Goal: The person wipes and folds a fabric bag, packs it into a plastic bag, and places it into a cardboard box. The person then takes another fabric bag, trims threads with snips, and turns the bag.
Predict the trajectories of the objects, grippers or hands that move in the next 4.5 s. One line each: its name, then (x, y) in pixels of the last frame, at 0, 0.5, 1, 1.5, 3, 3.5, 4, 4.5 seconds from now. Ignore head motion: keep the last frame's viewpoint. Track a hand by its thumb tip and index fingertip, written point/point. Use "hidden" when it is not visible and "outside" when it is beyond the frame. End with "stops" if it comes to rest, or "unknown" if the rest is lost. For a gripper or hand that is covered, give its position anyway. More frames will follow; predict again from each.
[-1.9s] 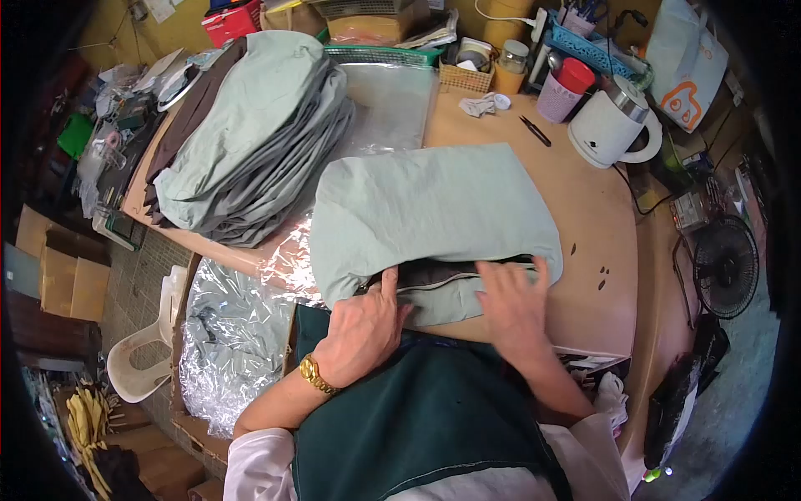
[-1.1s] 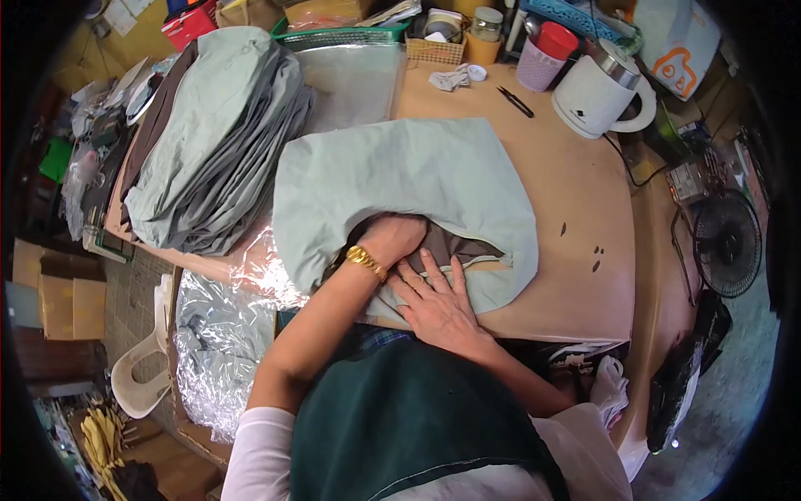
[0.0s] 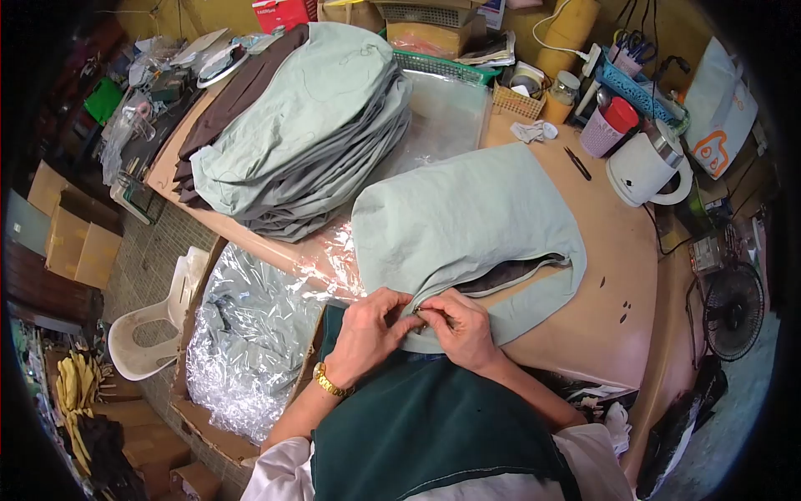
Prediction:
light green fabric shoulder bag: (466, 225) (466, 257) (485, 240) (426, 222) (499, 214) (491, 251) (478, 274) (525, 185)
left hand: (419, 320)/(408, 305) (368, 316)/(363, 299) (470, 335)/(477, 306) (550, 243)/(552, 231) (520, 297)/(517, 273) (428, 319)/(428, 312) (367, 219)/(367, 229) (388, 91)/(386, 94)
right hand: (427, 311)/(428, 302) (572, 303)/(571, 306) (541, 327)/(558, 319) (521, 275)/(531, 267) (511, 304)/(512, 298) (595, 290)/(595, 291) (554, 210)/(552, 211) (662, 158)/(656, 162)

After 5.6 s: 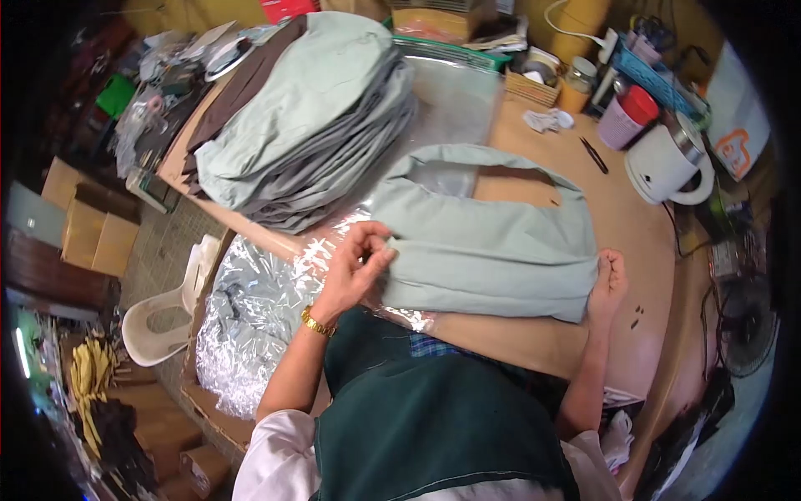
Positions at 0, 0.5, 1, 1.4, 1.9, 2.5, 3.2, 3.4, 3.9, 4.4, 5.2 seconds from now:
light green fabric shoulder bag: (488, 250) (479, 260) (482, 263) (491, 266) (497, 254) (530, 252) (489, 258) (490, 261) (497, 264) (506, 260) (501, 268)
left hand: (390, 250)/(386, 243) (377, 238)/(375, 244) (354, 239)/(351, 248) (385, 256)/(376, 258) (436, 228)/(433, 225) (436, 280)/(433, 289) (401, 231)/(398, 236) (410, 224)/(404, 224) (412, 227)/(405, 213) (588, 298)/(591, 266) (404, 299)/(407, 295)
right hand: (598, 260)/(595, 259) (586, 260)/(582, 270) (580, 267)/(578, 270) (576, 271)/(581, 274) (512, 245)/(529, 229) (440, 214)/(450, 218) (554, 273)/(574, 270) (563, 259)/(575, 275) (616, 275)/(614, 286) (564, 330)/(599, 315) (568, 338)/(571, 334)

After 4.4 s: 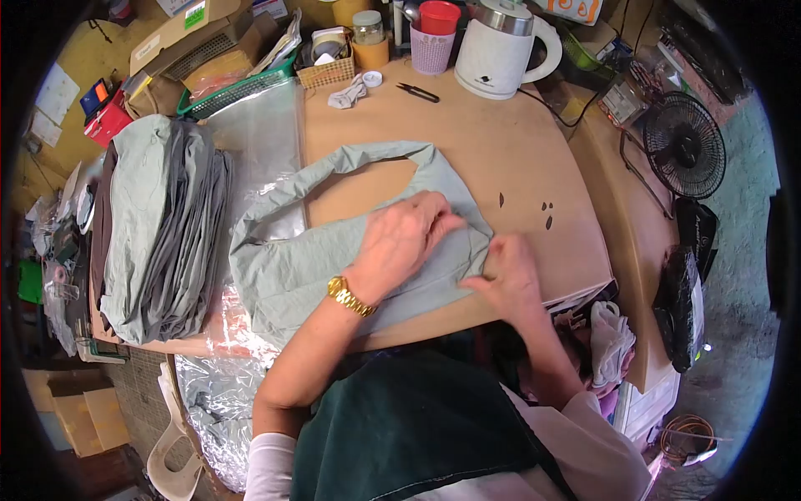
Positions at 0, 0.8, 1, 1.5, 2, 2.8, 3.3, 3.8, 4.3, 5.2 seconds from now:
light green fabric shoulder bag: (350, 257) (358, 263) (348, 272) (350, 262) (350, 270) (343, 258) (344, 265) (340, 281) (344, 285) (364, 277)
left hand: (455, 242)/(439, 209) (298, 339)/(295, 336) (320, 340)/(295, 294) (337, 287)/(294, 246) (335, 306)/(297, 267) (236, 225)/(267, 217) (228, 254)/(238, 246) (260, 252)/(279, 241) (266, 254)/(293, 253) (266, 218)/(294, 218)
right hand: (461, 280)/(488, 246) (473, 284)/(471, 280) (447, 289)/(446, 254) (396, 275)/(402, 221) (394, 279)/(398, 226) (405, 132)/(374, 161) (474, 155)/(429, 147) (262, 210)/(277, 209) (258, 215)/(281, 213) (321, 187)/(346, 186)

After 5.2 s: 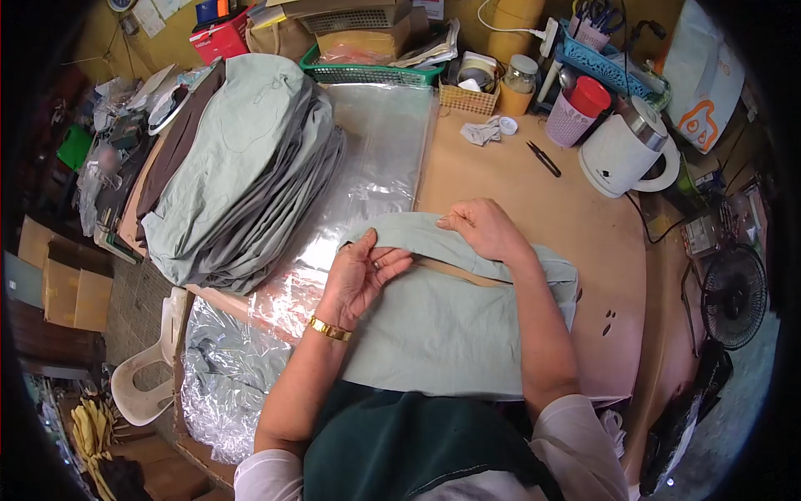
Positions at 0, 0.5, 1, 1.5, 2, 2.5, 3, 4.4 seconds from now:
light green fabric shoulder bag: (448, 323) (457, 326) (466, 341) (481, 334) (497, 322) (463, 306) (453, 310) (441, 302)
left hand: (377, 226)/(401, 237) (454, 233)/(471, 249) (532, 247)/(535, 274) (554, 257)/(543, 277) (479, 318)/(478, 287) (440, 312)/(430, 259) (351, 358)/(358, 345) (290, 417)/(263, 361)
right hand: (443, 221)/(464, 229) (484, 228)/(500, 231) (515, 230)/(521, 242) (526, 223)/(525, 238) (529, 283)/(541, 270) (507, 308)/(528, 261) (552, 359)/(552, 348) (480, 144)/(474, 134)

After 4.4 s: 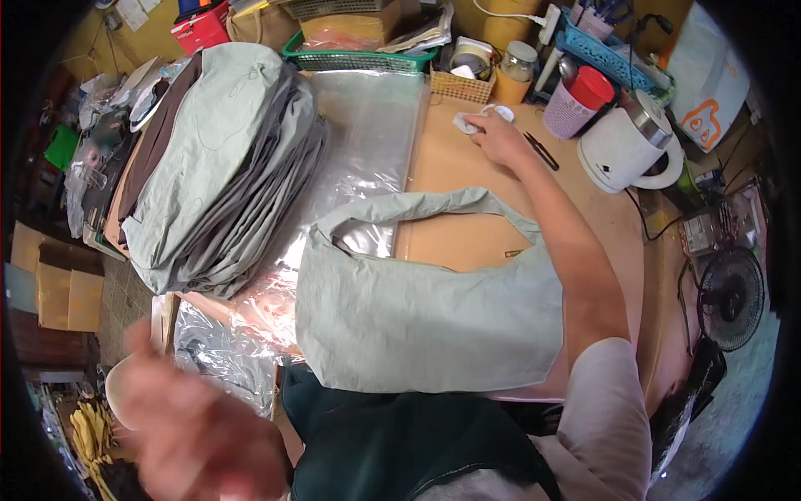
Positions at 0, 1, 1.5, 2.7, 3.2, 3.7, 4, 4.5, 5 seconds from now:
light green fabric shoulder bag: (432, 316) (432, 316) (435, 318) (439, 318) stops
small white wiping rag: (468, 123) (477, 149) (444, 274) (476, 271) (433, 263) (417, 259) (440, 264) (425, 237) (402, 278)
left hand: (267, 477)/(227, 431) (438, 341)/(435, 286) stops
right hand: (474, 134)/(468, 124) (486, 150)/(475, 144) (455, 284)/(448, 281) (485, 275)/(482, 275) (450, 279)/(445, 275) (436, 279)/(430, 274) (453, 276)/(447, 271) (439, 250)/(437, 248) (436, 262)/(436, 264)

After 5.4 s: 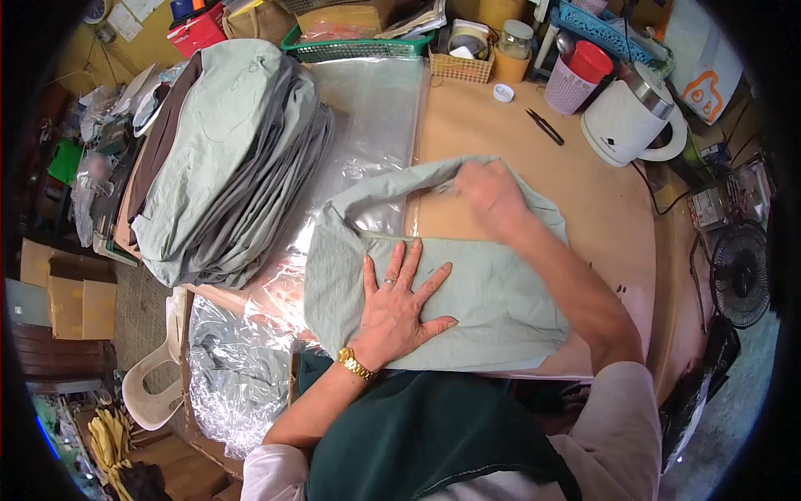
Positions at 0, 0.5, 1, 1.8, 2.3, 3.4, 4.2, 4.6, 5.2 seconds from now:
light green fabric shoulder bag: (453, 298) (449, 293) (426, 296) (456, 303) (450, 306) (451, 316) (429, 297) (459, 295) (448, 296)
small white wiping rag: (448, 188) (459, 211) (469, 210) (454, 239) (465, 240) (447, 255) (520, 93) stops
left hand: (452, 325)/(446, 270) (450, 306)/(440, 259) (246, 237)/(229, 227) (468, 329)/(465, 273) (443, 273)/(442, 229) (432, 312)/(439, 275) (403, 217)/(383, 215) (406, 350)/(421, 307) (349, 374)/(359, 363)
right hand: (454, 221)/(452, 221) (480, 232)/(478, 226) (482, 222)/(483, 218) (462, 261)/(460, 252) (479, 262)/(475, 255) (459, 264)/(455, 267) (465, 257)/(473, 225) (536, 308)/(539, 281) (559, 362)/(561, 357)

